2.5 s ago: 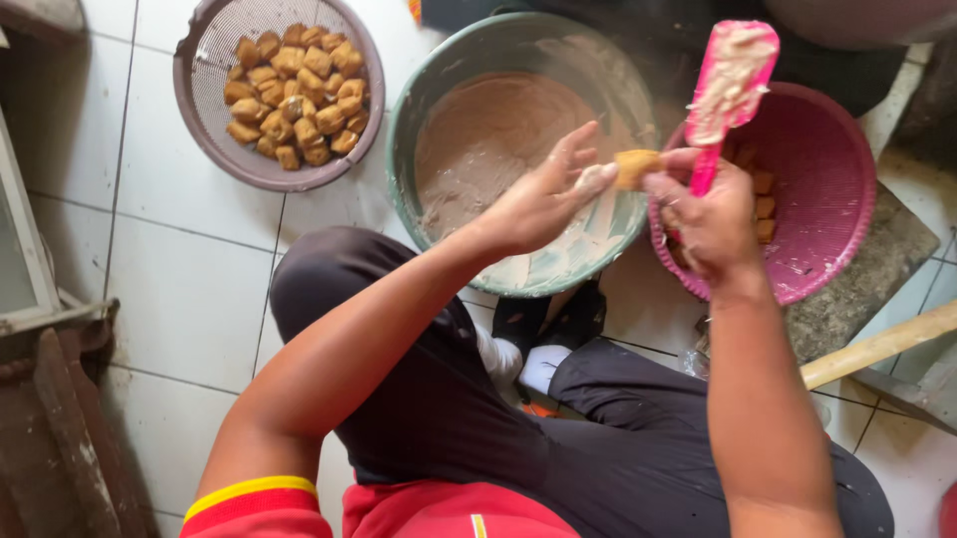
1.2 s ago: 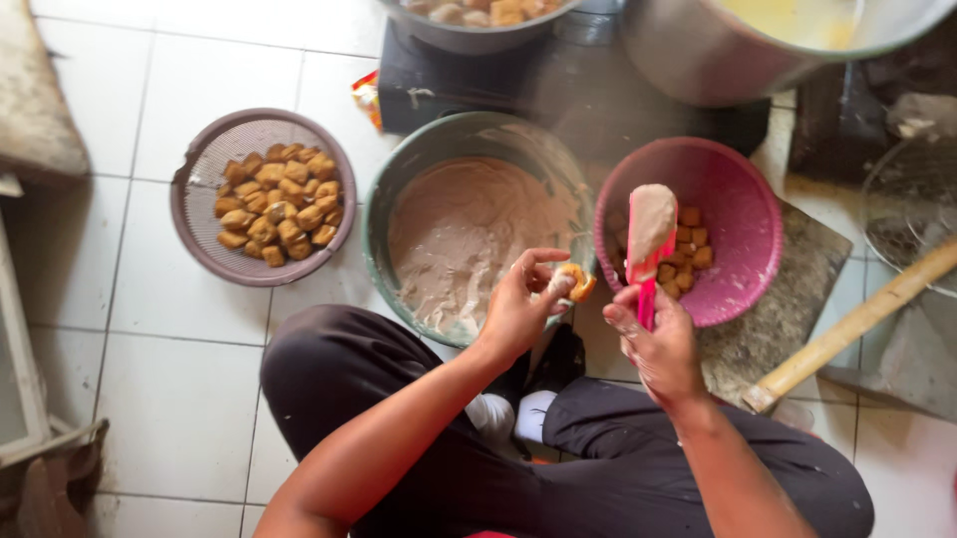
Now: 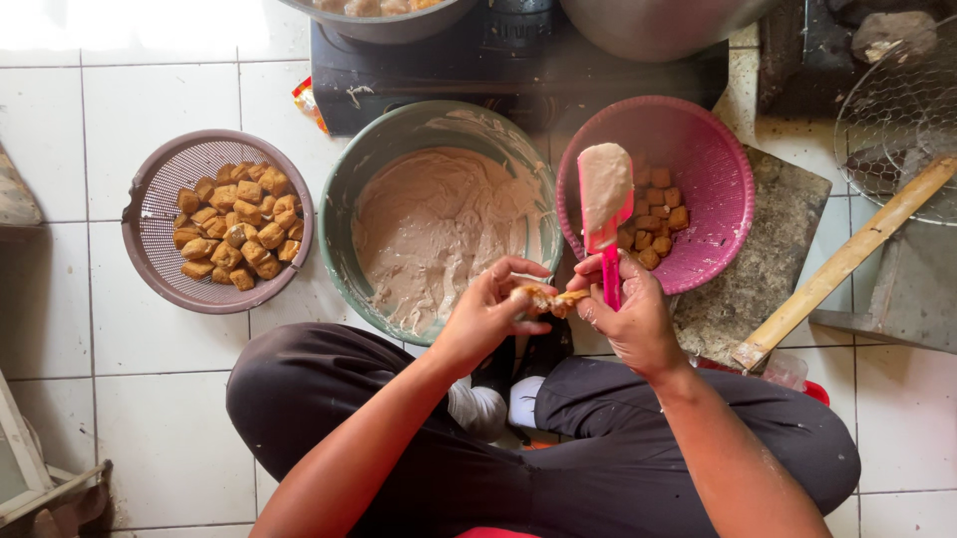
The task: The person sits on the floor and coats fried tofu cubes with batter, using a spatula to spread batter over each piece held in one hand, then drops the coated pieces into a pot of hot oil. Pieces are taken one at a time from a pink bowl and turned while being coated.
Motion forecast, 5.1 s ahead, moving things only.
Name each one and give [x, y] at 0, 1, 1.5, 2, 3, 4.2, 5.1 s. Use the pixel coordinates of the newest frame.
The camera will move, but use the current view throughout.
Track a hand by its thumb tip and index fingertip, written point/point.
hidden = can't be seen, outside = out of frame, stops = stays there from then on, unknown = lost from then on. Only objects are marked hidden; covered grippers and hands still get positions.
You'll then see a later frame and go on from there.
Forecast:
pink spatula: [607, 232] [589, 247] [661, 220] [822, 222] [684, 222] [547, 292] [571, 278]
fried tofu cube: [550, 300] [524, 244] [492, 228] outside hidden hidden hidden
fried tofu cube: hidden hidden hidden hidden hidden [429, 258] [510, 274]
left hand: [532, 293]/[542, 281] [519, 268]/[499, 205] [499, 246]/[486, 216] [703, 69]/[650, 11] [634, 281]/[626, 275] [439, 258]/[430, 241] [503, 273]/[512, 272]
right hand: [573, 301]/[577, 268] [598, 272]/[608, 249] [664, 251]/[662, 236] [812, 257]/[771, 247] [682, 256]/[664, 240] [560, 317]/[556, 313] [568, 306]/[556, 310]

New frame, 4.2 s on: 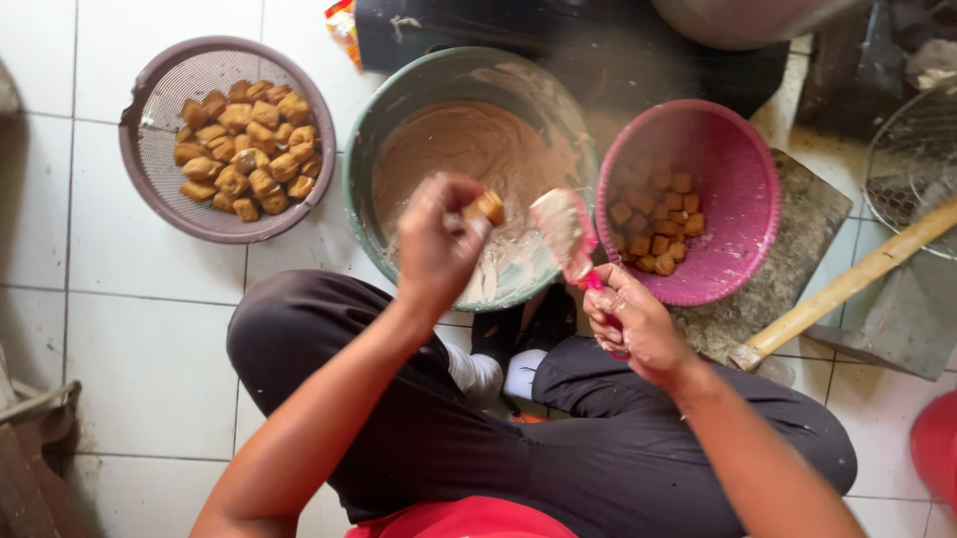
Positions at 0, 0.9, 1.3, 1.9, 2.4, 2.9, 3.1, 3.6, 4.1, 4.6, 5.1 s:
pink spatula: [582, 266] [608, 255] [588, 245] [617, 233] [580, 256] [781, 221] [819, 214] [644, 221] [663, 159] [674, 216] [628, 238]
fried tofu cube: [483, 211] [548, 242] [540, 232] [514, 201] [536, 235] outside hidden hidden hidden hidden hidden
fried tofu cube: hidden hidden hidden hidden hidden hidden hidden hidden [611, 206] [608, 265] [565, 223]
left hand: [486, 214]/[481, 195] [538, 241]/[545, 241] [541, 246]/[525, 196] [511, 215]/[477, 137] [530, 255]/[495, 164] outside [706, 101]/[713, 62] [531, 219]/[546, 208] [591, 229]/[585, 193] [603, 252]/[601, 265] [571, 218]/[569, 224]
right hand: [592, 293]/[586, 288] [602, 282]/[587, 285] [601, 270]/[590, 264] [623, 258]/[629, 247] [603, 277]/[594, 272] [781, 244]/[741, 241] [803, 232]/[768, 232] [631, 250]/[641, 232] [620, 215]/[612, 210] [619, 256]/[617, 252] [635, 249]/[595, 270]

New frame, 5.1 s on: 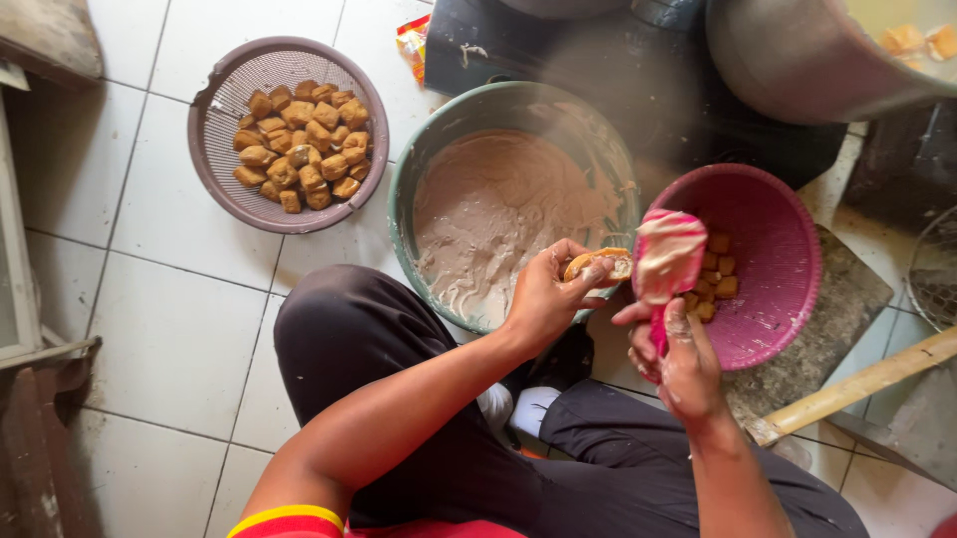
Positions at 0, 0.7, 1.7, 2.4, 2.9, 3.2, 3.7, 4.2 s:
pink spatula: [662, 291] [668, 295] [810, 266] [661, 281] [692, 286] [720, 245] [540, 261] [503, 306]
fried tofu cube: [601, 266] [612, 258] [716, 161] hidden hidden hidden hidden hidden
fried tofu cube: hidden hidden hidden hidden hidden [656, 275] [581, 284] [586, 280]
left hand: [608, 263]/[605, 267] [622, 280]/[624, 238] [717, 168]/[722, 166] [541, 196]/[567, 200] [570, 257]/[587, 259] [627, 295]/[613, 266] [580, 282]/[593, 267] [589, 278]/[598, 258]
right hand: [668, 304]/[624, 318] [658, 306]/[669, 301] [810, 289]/[763, 278] [649, 308]/[659, 295] [687, 310]/[698, 306] [672, 293]/[673, 275] [541, 305]/[540, 279] [548, 321]/[541, 295]

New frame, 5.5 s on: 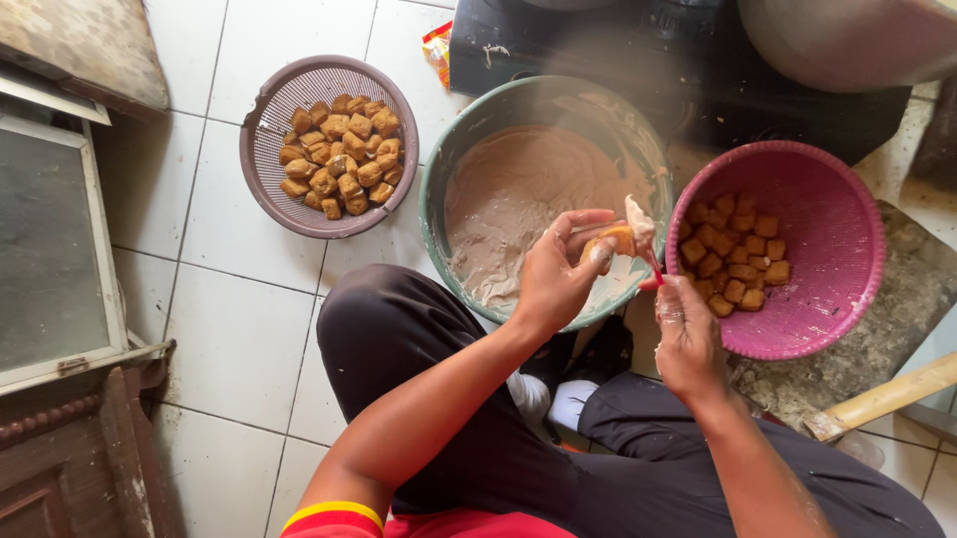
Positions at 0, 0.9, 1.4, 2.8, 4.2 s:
pink spatula: [649, 254] [685, 274] [661, 276] [740, 256] hidden
left hand: [609, 237]/[608, 223] [626, 255]/[606, 185] [597, 250]/[593, 180] [592, 292]/[608, 281] [554, 256]/[555, 204]
right hand: [665, 290]/[646, 290] [685, 295]/[704, 281] [676, 307]/[681, 296] [699, 262]/[731, 277] [580, 300]/[583, 304]

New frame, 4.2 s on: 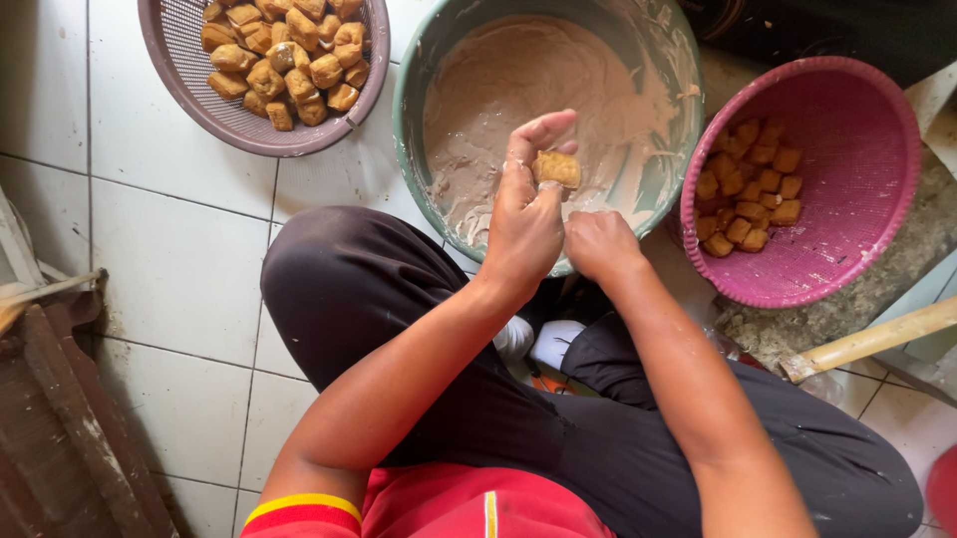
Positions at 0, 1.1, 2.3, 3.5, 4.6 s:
pink spatula: hidden [721, 210] [716, 224] [921, 242] [731, 236]
fried tofu cube: [558, 169] [634, 216] [609, 152] hidden hidden
left hand: [556, 187]/[564, 121] [630, 205]/[635, 203] [598, 173]/[622, 83] outside [313, 98]/[299, 91]
right hand: [570, 230]/[573, 234] [680, 250]/[679, 251] [724, 246]/[735, 230] [923, 276]/[866, 287] [739, 263]/[700, 264]

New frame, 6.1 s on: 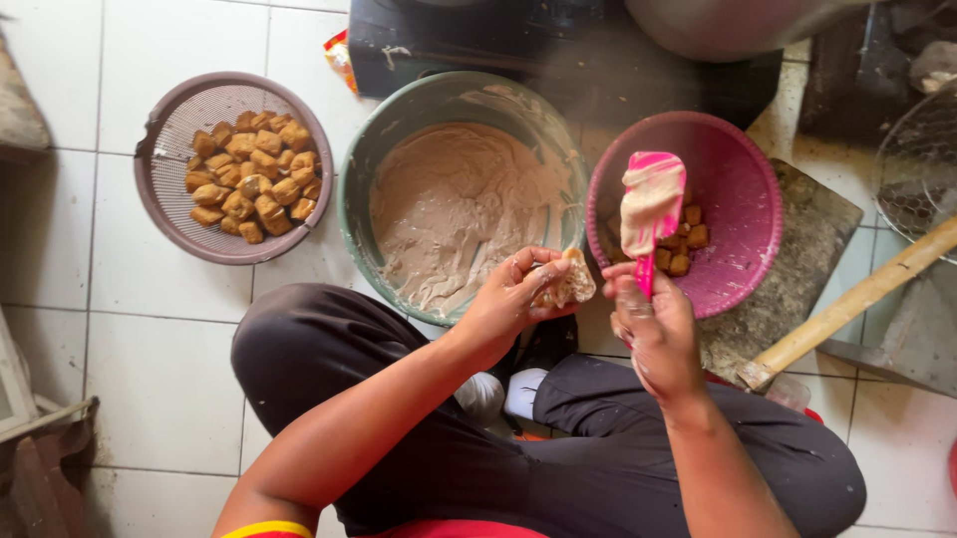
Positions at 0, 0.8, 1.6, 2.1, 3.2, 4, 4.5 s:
pink spatula: [648, 242] [600, 266] [631, 257] [624, 270] [628, 278] [594, 280] [740, 227]
fried tofu cube: [565, 279] [530, 256] [549, 242] [530, 248] [529, 253] [520, 262] [550, 242]
left hand: [559, 263]/[565, 266] [509, 238]/[543, 218] [552, 271]/[554, 215] [549, 261]/[545, 232] [549, 263]/[549, 247] [535, 272]/[528, 234] [565, 255]/[550, 232]
right hand: [625, 283]/[609, 280] [611, 286]/[613, 281] [643, 280]/[651, 271] [638, 287]/[653, 275] [639, 293]/[656, 285] [614, 307]/[605, 307] [747, 269]/[710, 272]

